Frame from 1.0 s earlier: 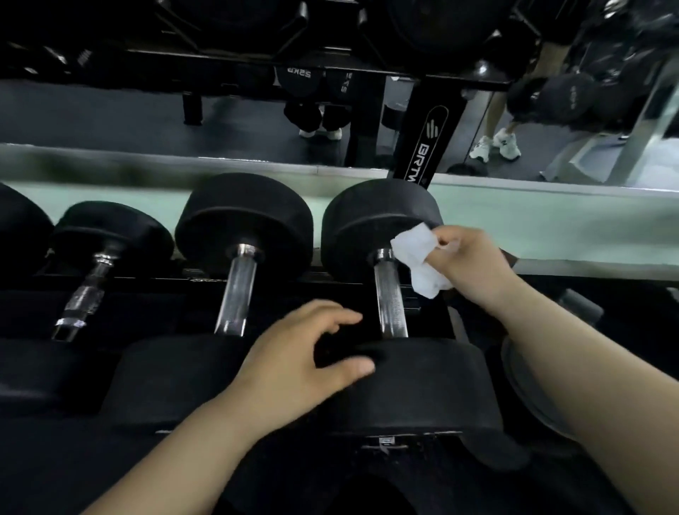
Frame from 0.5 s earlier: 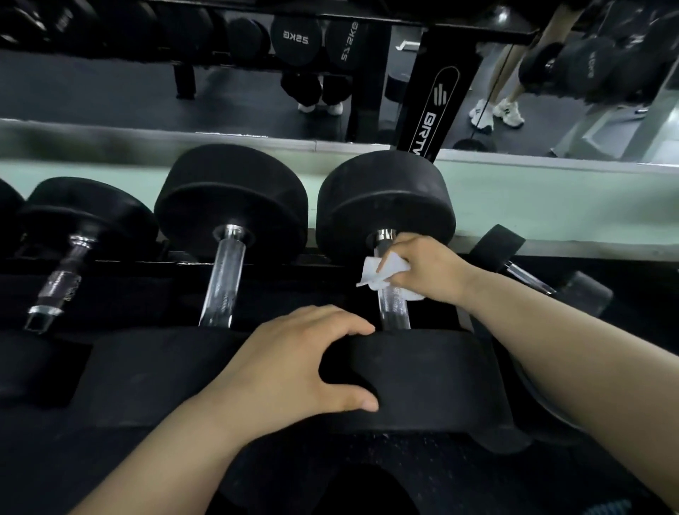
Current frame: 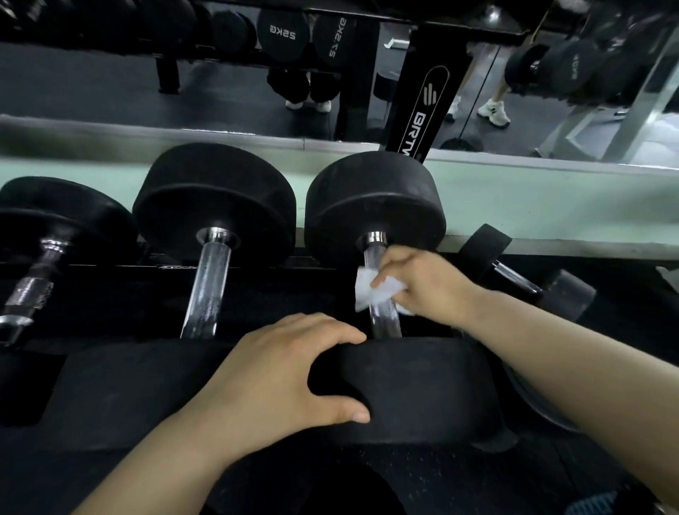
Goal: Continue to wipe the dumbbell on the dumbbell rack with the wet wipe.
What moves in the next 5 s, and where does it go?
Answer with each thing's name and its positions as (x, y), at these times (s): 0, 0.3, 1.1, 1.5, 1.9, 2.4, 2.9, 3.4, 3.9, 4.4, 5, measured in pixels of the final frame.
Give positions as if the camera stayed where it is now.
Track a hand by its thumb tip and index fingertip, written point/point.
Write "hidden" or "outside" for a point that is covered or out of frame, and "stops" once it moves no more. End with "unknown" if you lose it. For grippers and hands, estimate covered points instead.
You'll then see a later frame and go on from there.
white wet wipe: (378, 289) (374, 259) (400, 269) (402, 267) (403, 270) (411, 280) (333, 262) (372, 259) (376, 268) (364, 277) (370, 310)
left hand: (375, 440)/(385, 328) (376, 440)/(391, 353) (373, 442)/(388, 359) (374, 441)/(388, 360) (376, 445)/(388, 361) (350, 277)/(351, 231) (333, 247)/(330, 248) (372, 246)/(376, 252) (369, 268)/(375, 256) (357, 286)/(373, 268) (362, 297)/(372, 292)
right hand: (391, 282)/(371, 275) (385, 256)/(367, 249) (383, 262)/(391, 261) (385, 258)/(391, 255) (387, 263)/(390, 262) (412, 264)/(416, 258) (411, 295)/(407, 315) (431, 291)/(427, 316) (433, 292)/(426, 318) (432, 295)/(424, 320) (436, 300)/(424, 322)

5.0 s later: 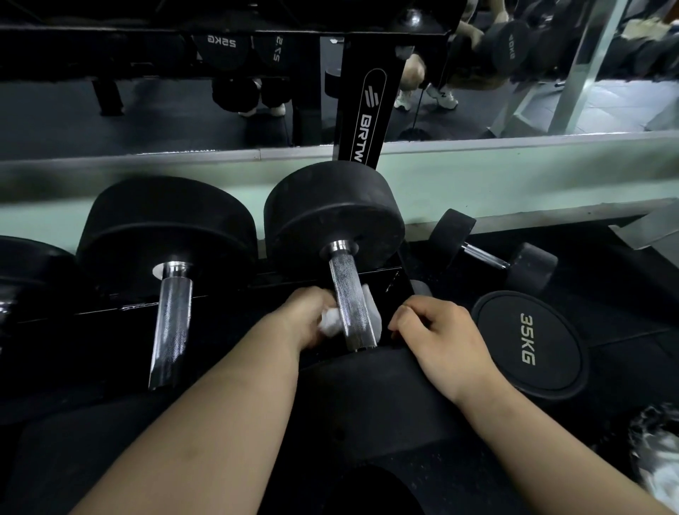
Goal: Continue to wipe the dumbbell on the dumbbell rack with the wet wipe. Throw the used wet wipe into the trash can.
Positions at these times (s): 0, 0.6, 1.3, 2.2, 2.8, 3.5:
white wet wipe: (342, 319) (324, 291) (335, 344) hidden hidden hidden
left hand: (333, 306)/(341, 301) (323, 308)/(335, 291) (328, 341)/(351, 338) unknown

